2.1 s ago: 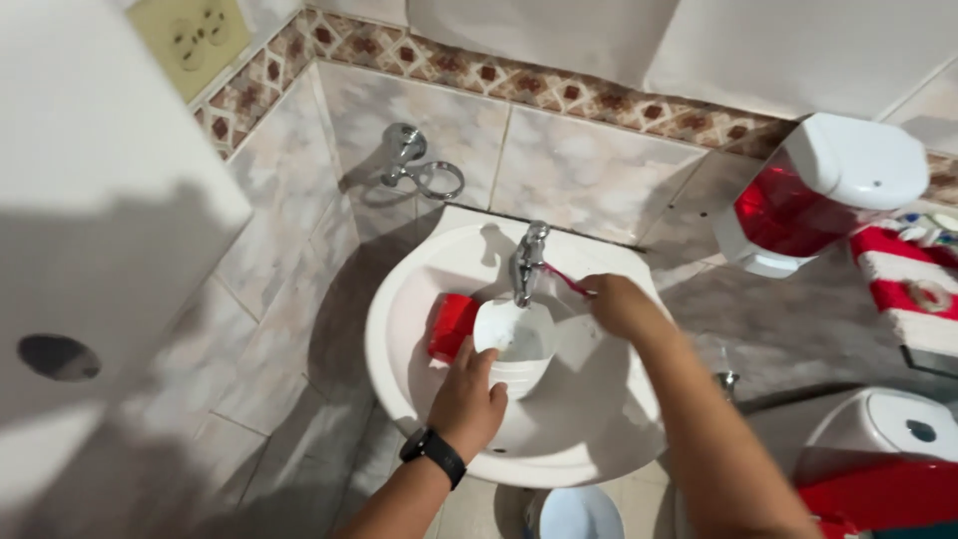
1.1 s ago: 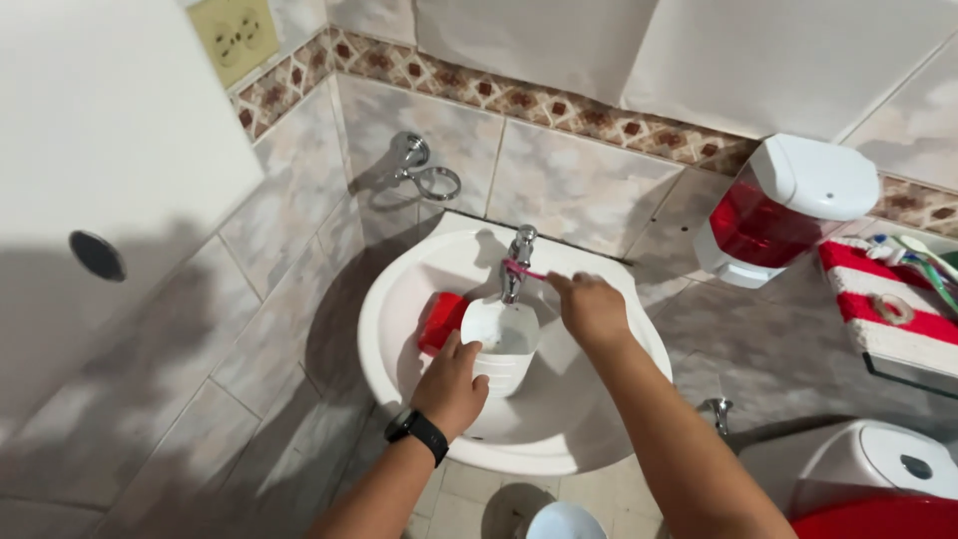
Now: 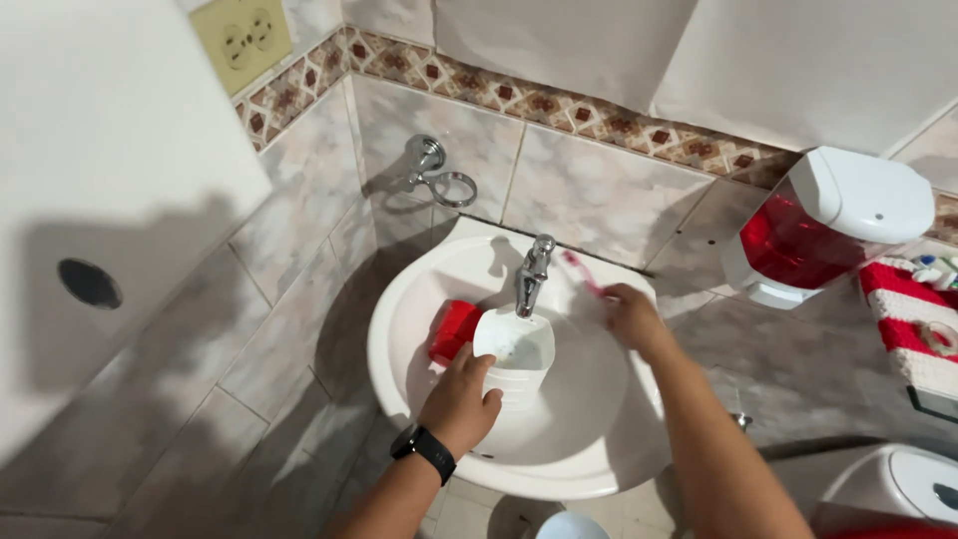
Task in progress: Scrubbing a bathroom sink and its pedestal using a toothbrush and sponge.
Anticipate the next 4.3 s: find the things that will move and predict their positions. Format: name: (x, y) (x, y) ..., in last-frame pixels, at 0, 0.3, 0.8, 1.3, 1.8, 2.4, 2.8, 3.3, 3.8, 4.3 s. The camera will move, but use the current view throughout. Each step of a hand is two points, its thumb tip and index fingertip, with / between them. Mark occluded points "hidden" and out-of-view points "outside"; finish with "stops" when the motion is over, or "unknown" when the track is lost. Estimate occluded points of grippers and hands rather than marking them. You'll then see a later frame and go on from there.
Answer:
pink toothbrush: (591, 283) (533, 303) (514, 282) (472, 320) (474, 270) (503, 228) (505, 226) (508, 218) (517, 313) (574, 274)
white plastic container: (513, 356) (502, 354) (499, 354) (492, 352) (508, 348) stops
left hand: (496, 392)/(489, 358) (492, 395)/(486, 356) (491, 398)/(484, 355) (482, 366)/(479, 340) (515, 309)/(527, 317) (496, 285)/(499, 286) (500, 294)/(500, 290) (509, 260)/(517, 263) (510, 344)/(515, 345) (527, 313)/(517, 283)
right hand: (613, 301)/(605, 294) (547, 322)/(540, 309) (550, 292)/(540, 293) (543, 354)/(545, 326) (516, 340)/(512, 318) (587, 343)/(583, 328) (581, 338)/(576, 325) (588, 345)/(583, 332) (536, 348)/(528, 345) (566, 304)/(566, 295)

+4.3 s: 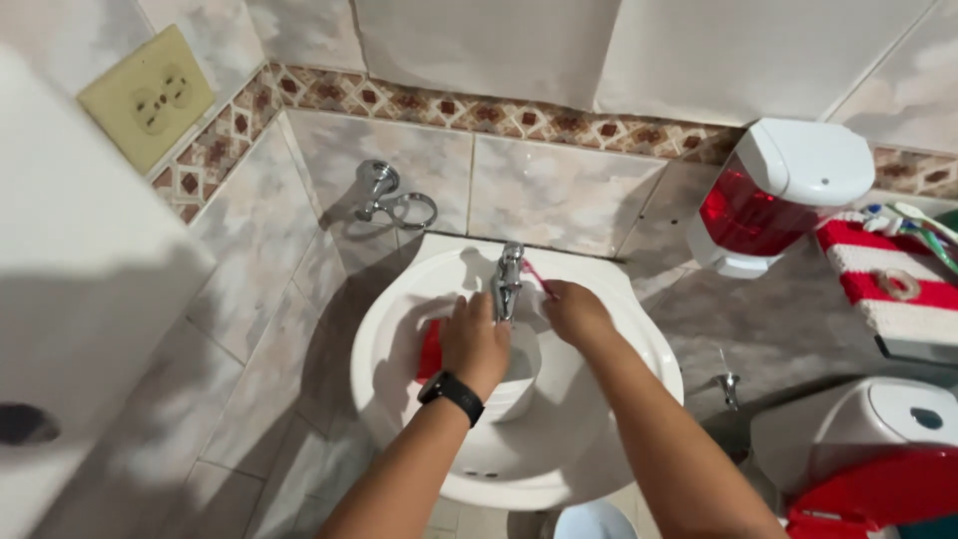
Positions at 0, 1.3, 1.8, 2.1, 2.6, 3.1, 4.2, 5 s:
pink toothbrush: (543, 284) (535, 281) (525, 369) stops
white plastic container: (513, 371) (513, 371) (513, 371) (513, 371) (481, 364) (478, 349) (480, 359) (478, 365)
yellow sponge: hidden hidden hidden hidden hidden hidden (487, 252) (492, 286)
left hand: (508, 318)/(493, 290) (508, 325)/(502, 287) (432, 377)/(424, 359) (436, 393)/(430, 382) (450, 403)/(454, 403) (449, 399)/(448, 400) (458, 393)/(453, 374) (465, 400)/(458, 374)
right hand: (545, 301)/(544, 292) (548, 309)/(544, 295) (554, 352)/(557, 345) (478, 384)/(481, 363) (475, 403)/(472, 396) (465, 388)/(470, 381) (512, 230)/(497, 236) (495, 295)/(504, 285)

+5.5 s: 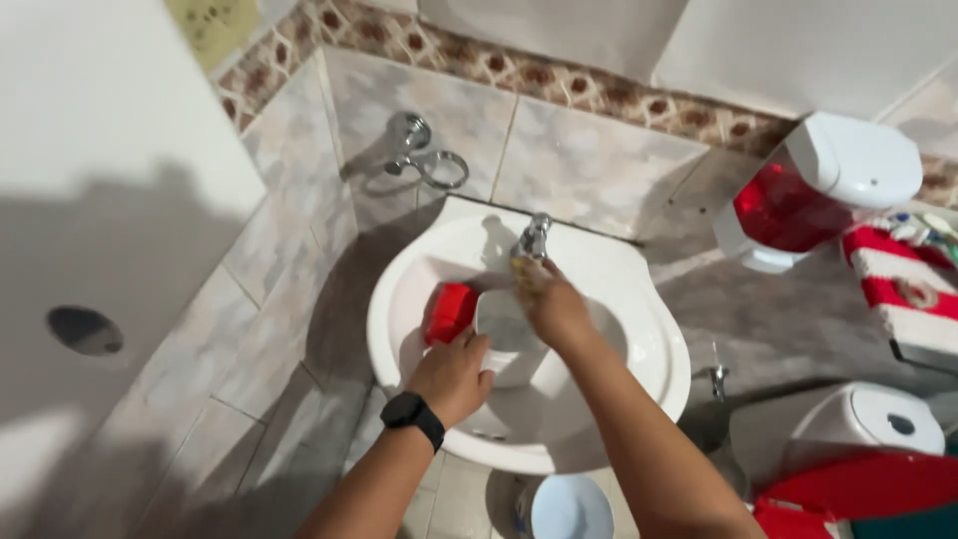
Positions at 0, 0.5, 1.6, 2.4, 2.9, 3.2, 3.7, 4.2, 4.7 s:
white plastic container: (509, 337) (516, 342) (513, 338) (465, 340) (433, 309) (454, 287) (485, 231) (487, 219) (477, 269)
red plastic cup: (451, 313) (451, 313) (451, 313) (478, 332) (496, 345) (582, 278) (570, 224) (562, 215) (562, 215)
yellow sponge: (527, 273) (561, 279) (595, 284) (511, 356) (514, 359) (514, 359) (514, 359) (505, 342) (526, 320)
left hand: (485, 377)/(482, 348) (487, 374)/(482, 345) (487, 375)/(477, 356) (440, 361)/(426, 361) (405, 343)/(387, 348) (431, 317)/(416, 319) (468, 255)/(455, 255) (471, 261)/(454, 199) (446, 302)/(431, 299)
right hand: (527, 293)/(523, 271) (559, 295)/(551, 277) (588, 309)/(587, 272) (512, 365)/(524, 346) (501, 351)/(500, 326) (586, 279)/(594, 266) (578, 245)/(578, 227) (520, 367)/(520, 357) (550, 343)/(543, 333)

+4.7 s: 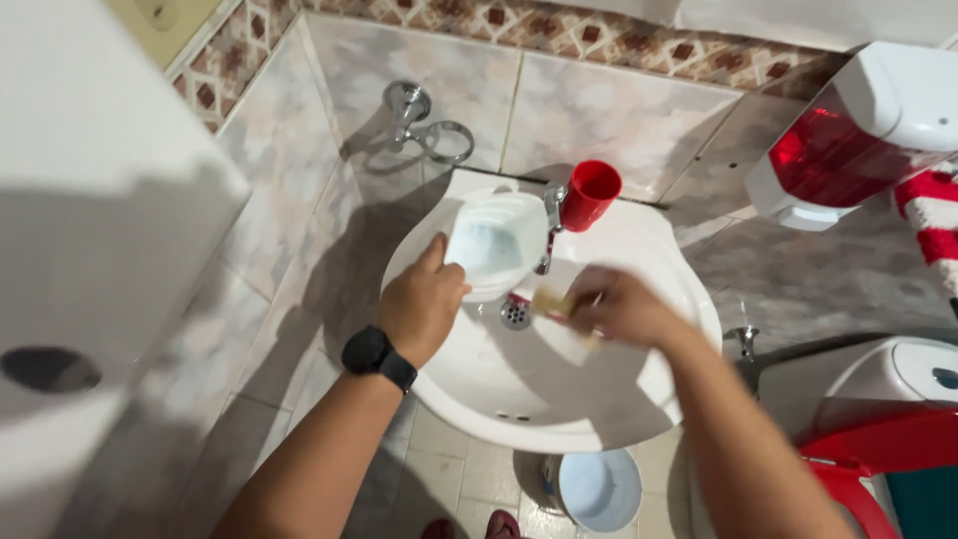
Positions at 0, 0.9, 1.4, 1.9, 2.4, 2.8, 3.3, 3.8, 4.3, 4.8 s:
pink toothbrush: (548, 314) (548, 314) (548, 314) (548, 314) (548, 314) (548, 314) (548, 314) (548, 314) (444, 340) (445, 281)
white plastic container: (497, 244) (489, 246) (442, 73) (444, 69) (431, 98) stops
yellow sponge: (555, 304) (527, 209) (578, 291) (566, 314) (555, 329) (445, 335) (520, 306) (552, 324) (567, 335) (521, 318)
left hand: (468, 286)/(451, 284) (458, 286)/(447, 287) (416, 91)/(404, 74) (447, 123)/(412, 24) (435, 191)/(364, 130) (427, 285)/(400, 258) (437, 291)/(419, 263) (461, 296)/(452, 274) (513, 335)/(502, 337) (466, 318)/(462, 301)
right hand: (580, 319)/(572, 309) (555, 223)/(549, 209) (592, 290)/(589, 275) (576, 314)/(572, 305) (566, 328)/(557, 324) (444, 358)/(441, 336) (510, 337)/(512, 316) (526, 390)/(516, 385) (573, 358)/(571, 350) (529, 348)/(541, 335)

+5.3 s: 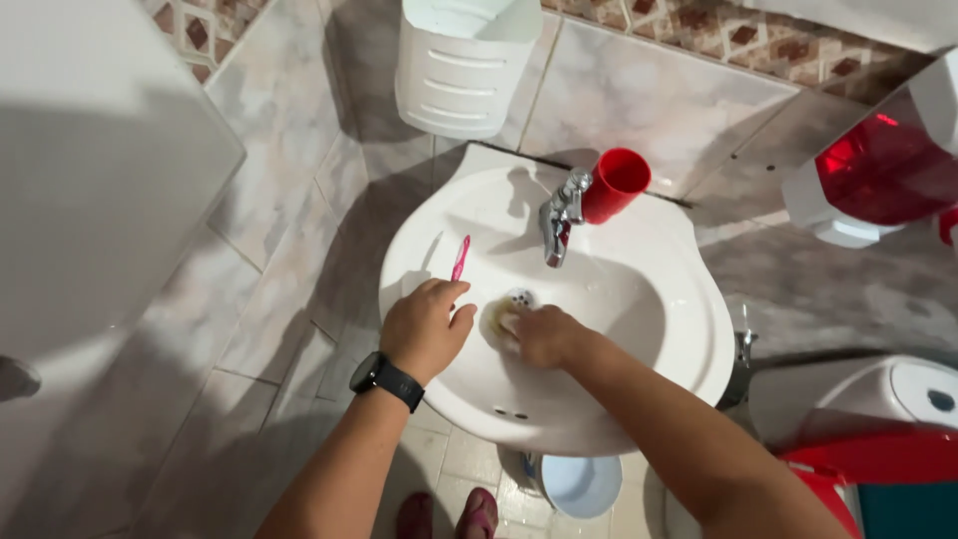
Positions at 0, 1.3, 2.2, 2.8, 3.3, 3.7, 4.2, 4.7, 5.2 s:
pink toothbrush: (457, 275) (446, 260) (460, 267) (470, 325) (398, 318) (371, 321) (405, 308) (386, 344) (414, 338)
yellow sponge: (503, 322) (526, 307) (546, 351) (431, 378) (464, 376) (429, 255) (479, 270) (483, 253) (566, 296)
left hand: (468, 304)/(464, 285) (476, 306)/(468, 283) (471, 305)/(467, 285) (467, 301)/(470, 285) (437, 282)/(441, 260) (390, 271)/(394, 252) (416, 275)/(416, 257) (430, 290)/(433, 275) (437, 291)/(439, 277)
right hand: (514, 349)/(523, 337) (523, 333)/(520, 304) (551, 381)/(534, 347) (425, 415)/(440, 361) (450, 423)/(462, 373) (404, 310)/(417, 269) (487, 304)/(480, 283) (502, 252)/(502, 246) (575, 283)/(563, 280)

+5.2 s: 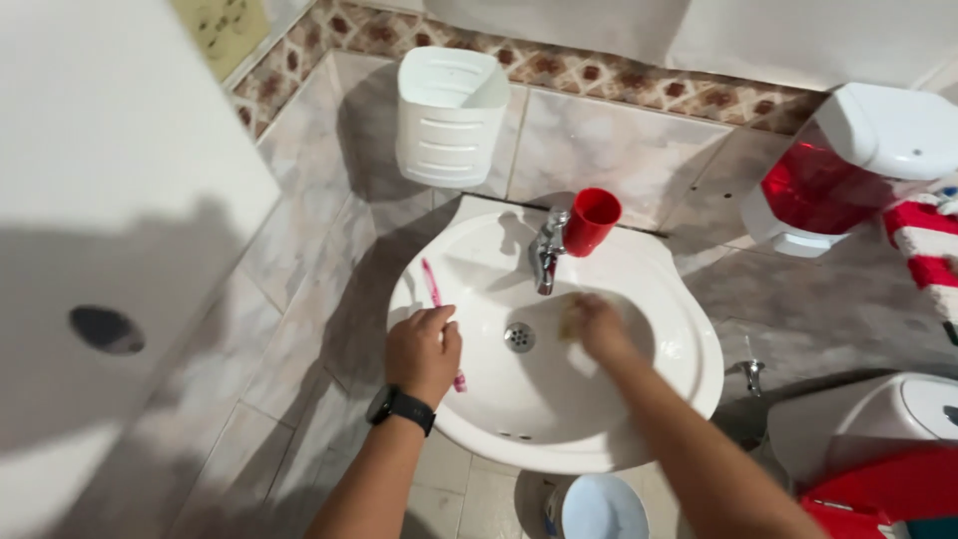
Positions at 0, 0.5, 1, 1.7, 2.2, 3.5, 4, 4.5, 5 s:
yellow sponge: (572, 317) (453, 269) (612, 283) (559, 324) (537, 314) (518, 313) (520, 321) (510, 331) (515, 334)
left hand: (451, 320)/(452, 307) (452, 323)/(454, 306) (454, 329)/(455, 314) (462, 328)/(463, 312) (465, 325)/(466, 310) (468, 326)/(467, 312) (470, 329)/(469, 314) (464, 334)/(463, 319) (463, 336)/(462, 322)
right hand: (578, 304)/(566, 303) (451, 274)/(451, 266) (593, 312)/(607, 278) (524, 349)/(517, 334) (542, 334)/(533, 323) (526, 336)/(522, 328) (537, 344)/(530, 326) (522, 340)/(517, 332) (521, 349)/(526, 348)

